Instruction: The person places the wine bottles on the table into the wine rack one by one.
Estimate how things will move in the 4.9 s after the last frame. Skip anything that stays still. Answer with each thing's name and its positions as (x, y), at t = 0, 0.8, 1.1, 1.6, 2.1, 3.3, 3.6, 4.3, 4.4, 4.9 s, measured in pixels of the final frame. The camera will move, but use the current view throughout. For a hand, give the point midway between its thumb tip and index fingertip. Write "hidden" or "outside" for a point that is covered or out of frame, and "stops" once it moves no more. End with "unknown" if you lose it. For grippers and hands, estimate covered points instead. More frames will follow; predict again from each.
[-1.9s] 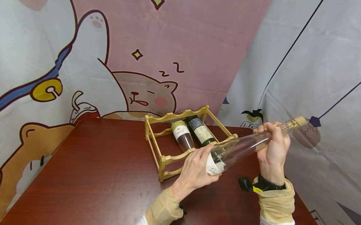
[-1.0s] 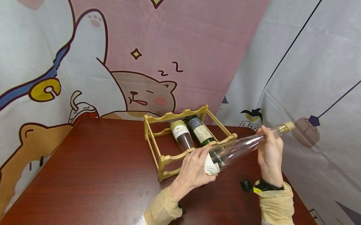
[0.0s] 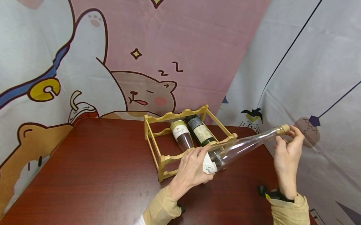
clear wine bottle with white and yellow-green label: (228, 153) (228, 154) (228, 155) (227, 157) (227, 159) (226, 165) (225, 168) (224, 174) (224, 175) (219, 179)
left hand: (214, 161) (212, 161) (211, 162) (211, 162) (212, 165) (213, 168) (212, 170) (213, 171) (212, 166) (196, 151)
right hand: (288, 132) (260, 138) (256, 144) (254, 148) (254, 157) (255, 169) (254, 173) (253, 182) (253, 183) (250, 191)

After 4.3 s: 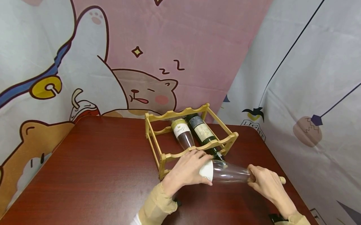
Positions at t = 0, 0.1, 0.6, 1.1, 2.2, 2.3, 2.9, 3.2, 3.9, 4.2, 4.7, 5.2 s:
clear wine bottle with white and yellow-green label: (225, 173) (224, 174) (220, 178) (215, 179) (201, 177) (198, 176) (187, 170) (183, 166) (177, 157) (175, 154) (173, 150) (172, 149)
left hand: (214, 170) (212, 165) (197, 149) (193, 150) (191, 150) stops
right hand: (254, 181) (253, 182) (250, 190) (246, 196) (226, 200) (224, 199) (212, 196) (206, 192) (195, 183) (192, 179) (187, 177) (185, 175)

